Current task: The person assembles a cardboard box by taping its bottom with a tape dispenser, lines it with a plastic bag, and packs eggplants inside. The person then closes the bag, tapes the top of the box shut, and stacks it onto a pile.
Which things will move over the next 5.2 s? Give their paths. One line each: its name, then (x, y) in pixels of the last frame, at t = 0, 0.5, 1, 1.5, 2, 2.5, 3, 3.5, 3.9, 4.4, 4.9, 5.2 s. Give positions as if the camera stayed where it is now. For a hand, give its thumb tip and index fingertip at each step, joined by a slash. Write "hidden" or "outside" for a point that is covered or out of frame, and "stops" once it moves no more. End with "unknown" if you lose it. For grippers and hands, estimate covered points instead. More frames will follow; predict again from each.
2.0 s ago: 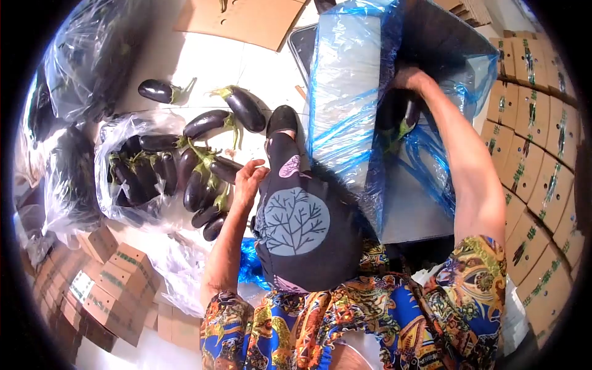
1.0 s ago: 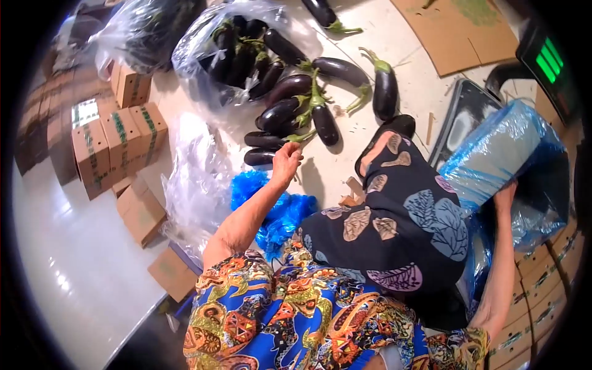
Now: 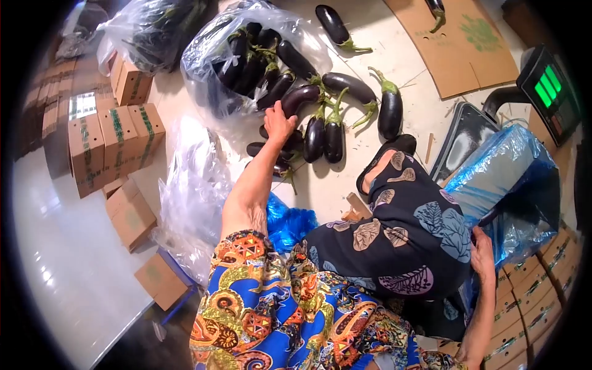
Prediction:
curved purple eggplant: (298, 98) (311, 111) (503, 129) (510, 250) (468, 245) (452, 232) (455, 239) (456, 237) (471, 240) (471, 240) (471, 240) hidden
curved dark eggplant: (352, 88) (352, 88) (352, 88) (352, 88) (352, 88) (352, 88) (352, 88) (352, 88) (352, 88) (356, 91) (366, 29) (525, 224)
left hand: (295, 116)/(278, 102) (287, 106)/(313, 115) (503, 181)/(497, 128) (493, 262)/(518, 240) (449, 241)/(465, 230) (435, 226)/(443, 218) (439, 228)/(447, 226) (439, 229)/(449, 224) (515, 125)/(518, 108) (339, 98)/(354, 73) (384, 60)/(359, 32) (526, 250)/(547, 200)
right hand: (467, 239)/(470, 229) (477, 235)/(479, 222) (535, 241)/(517, 213) (533, 249)/(526, 233) (515, 248)/(520, 238) (489, 247)/(498, 240) (488, 202)/(492, 199) (474, 183)/(481, 174) (482, 185)/(487, 177) (492, 223)/(495, 211) (535, 225)/(535, 202) (553, 242)/(556, 223)

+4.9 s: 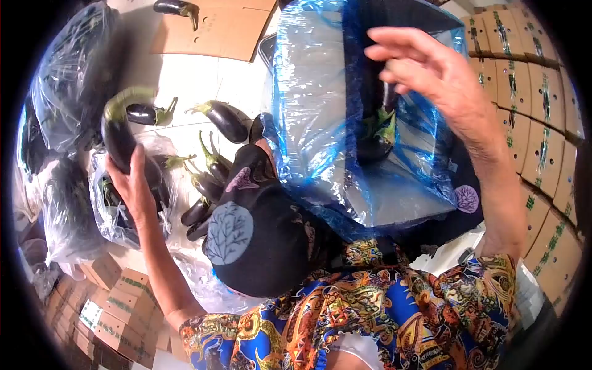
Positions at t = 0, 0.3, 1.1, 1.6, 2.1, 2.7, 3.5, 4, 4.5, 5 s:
curved dark eggplant: (118, 137) (392, 80) (388, 88) (367, 112) hidden hidden hidden hidden hidden hidden
plump dark eggplant: (227, 121) (227, 121) (227, 121) (227, 118) (351, 71) (385, 129) (379, 126) (389, 136) hidden hidden
dark oval eggplant: (208, 187) (208, 187) (208, 187) (208, 187) hidden hidden (205, 182) (237, 108) (380, 141) (392, 111)
left hand: (136, 147)/(118, 144) (379, 145)/(356, 22) (203, 150)/(199, 146) (236, 117)/(226, 122) (365, 113)/(340, 37) (212, 134)/(208, 124) (215, 180)/(194, 181) (248, 146)/(212, 78) (381, 143)/(411, 134) (175, 126)/(174, 114)
right hand: (396, 67)/(376, 38) (462, 47)/(440, 17) (366, 122)/(365, 96) (352, 136)/(342, 107) (423, 86)/(388, 53) (375, 122)/(372, 115) (376, 141)/(394, 116) (409, 150)/(410, 130) (433, 141)/(432, 130) (394, 96)/(387, 66)

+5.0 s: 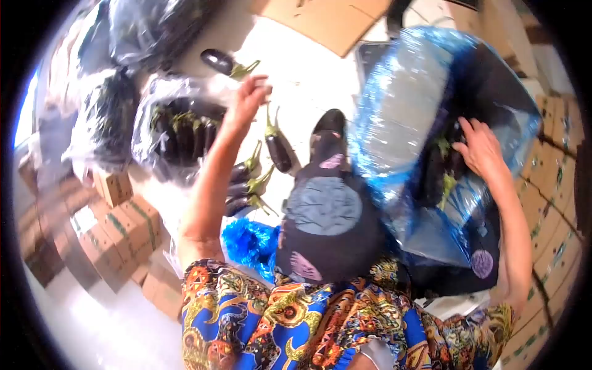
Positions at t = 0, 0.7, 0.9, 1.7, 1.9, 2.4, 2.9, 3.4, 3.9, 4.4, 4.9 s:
clear plastic bag of eggplants: (180, 125) (180, 125) (180, 125) (174, 133) (175, 135) (163, 134) (168, 139) (178, 136) (170, 152) (178, 122) (178, 122)
long-stemmed dark eggplant: (278, 151) (277, 139) (274, 135) (285, 140) stops
thick dark eggplant: hidden hidden hidden (151, 194) (151, 194) (151, 194) (151, 194) (180, 194) (177, 193) (192, 150) (498, 122)
long slender eggplant: hidden hidden hidden hidden hidden (231, 133) (249, 130) (249, 130) (249, 130) (249, 130) hidden
small dark eggplant: hidden hidden hidden hidden hidden hidden (171, 150) (205, 171) stops
left hand: (267, 87)/(268, 77) (289, 143)/(270, 133) (281, 139)/(265, 130) (168, 166)/(154, 157) (176, 151)/(158, 148) (213, 145)/(212, 145) (166, 169)/(164, 163) (210, 193)/(196, 203) (203, 207)/(213, 205) (227, 161)/(222, 136) (305, 84)/(282, 41)
right hand: (459, 145)/(463, 119) (462, 149)/(463, 125) (463, 146)/(465, 123) (465, 144)/(467, 125) (463, 144)/(467, 127) (463, 144)/(469, 130) (465, 143)/(469, 130) (468, 146)/(469, 129) (467, 152)/(468, 133) (464, 156)/(461, 134) (470, 158)/(469, 140)

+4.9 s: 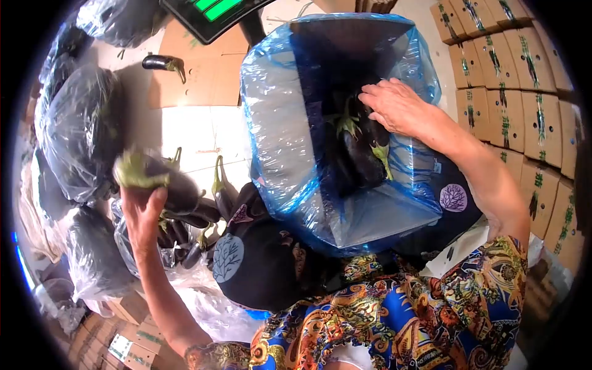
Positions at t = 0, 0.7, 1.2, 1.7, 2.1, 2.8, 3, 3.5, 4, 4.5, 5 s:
long-stemmed dark eggplant: (225, 197) (225, 197) (225, 197) (225, 197) (225, 197) (225, 197) (225, 197) (225, 197) (225, 197) (230, 193) (237, 209)
thick dark eggplant: (165, 185) (316, 99) (313, 108) (318, 104) hidden hidden hidden hidden hidden hidden hidden
long slender eggplant: hidden hidden hidden hidden hidden (192, 205) (172, 183) (371, 133) (321, 122) (321, 133) (321, 130)
left hand: (161, 188)/(141, 159) (329, 88)/(316, 67) (324, 84)/(320, 71) (330, 83)/(326, 83) (336, 89)/(332, 77) (198, 200)/(191, 213) (191, 186)/(174, 181) (189, 126)/(185, 97) (224, 205)/(217, 202) (224, 203)/(213, 191) (192, 211)/(184, 218)
right hand: (378, 116)/(366, 99) (376, 117)/(373, 107) (371, 117)/(367, 107) (370, 115)/(363, 103) (371, 104)/(359, 88) (316, 143)/(298, 125) (338, 93)/(329, 87) (368, 129)/(363, 85) (316, 129)/(313, 79) (321, 132)/(321, 85) (320, 139)/(323, 103)

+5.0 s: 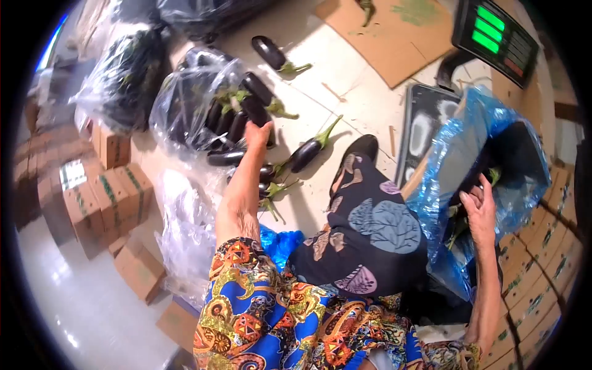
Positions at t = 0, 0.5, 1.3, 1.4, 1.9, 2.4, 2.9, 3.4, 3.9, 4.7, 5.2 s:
long glossy eggplant: (258, 116) (371, 134) (483, 186) (487, 180) (476, 192) (476, 192) (476, 192) (481, 199) (473, 191) (477, 188) (477, 188)
glossy dark eggplant: (258, 90) (258, 90) (258, 90) (258, 90) (281, 84) (525, 211) (503, 205) (503, 211) (496, 201) (490, 200) (490, 200)
left hand: (270, 124)/(252, 123) (355, 149)/(373, 116) (295, 112)/(289, 104) (277, 111)/(261, 109) (280, 95)/(286, 95) (513, 226)/(520, 181) (470, 227)/(500, 214) (495, 203)/(518, 190) (484, 177)/(492, 168) (338, 123)/(337, 117) (278, 170)/(276, 166)
right hand: (461, 193)/(475, 172) (516, 196)/(512, 180) (471, 198)/(489, 185) (475, 200)/(494, 180) (515, 209)/(525, 198) (507, 206)/(525, 198) (502, 208)/(518, 198) (512, 212)/(525, 205) (484, 214)/(505, 189) (501, 222)/(516, 206) (502, 218)/(515, 203)

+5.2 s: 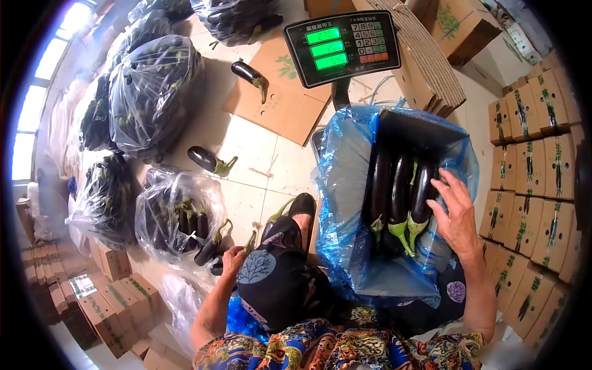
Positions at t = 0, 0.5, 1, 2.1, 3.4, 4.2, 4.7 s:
blue plastic liner bag: (393, 203) (393, 203) (397, 199) (382, 227) (409, 198) (395, 189) (390, 200)
left hand: (242, 252)/(242, 249) (295, 161)/(290, 137) (373, 100)/(372, 96) (334, 208)/(338, 182) (404, 228)/(446, 189) (381, 181)/(379, 179) (371, 200)/(395, 189)
right hand: (433, 203)/(437, 181) (465, 148)/(477, 124) (476, 167)/(476, 163) (436, 264)/(447, 256) (431, 223)/(433, 196) (429, 200)/(423, 191) (393, 215)/(385, 209)

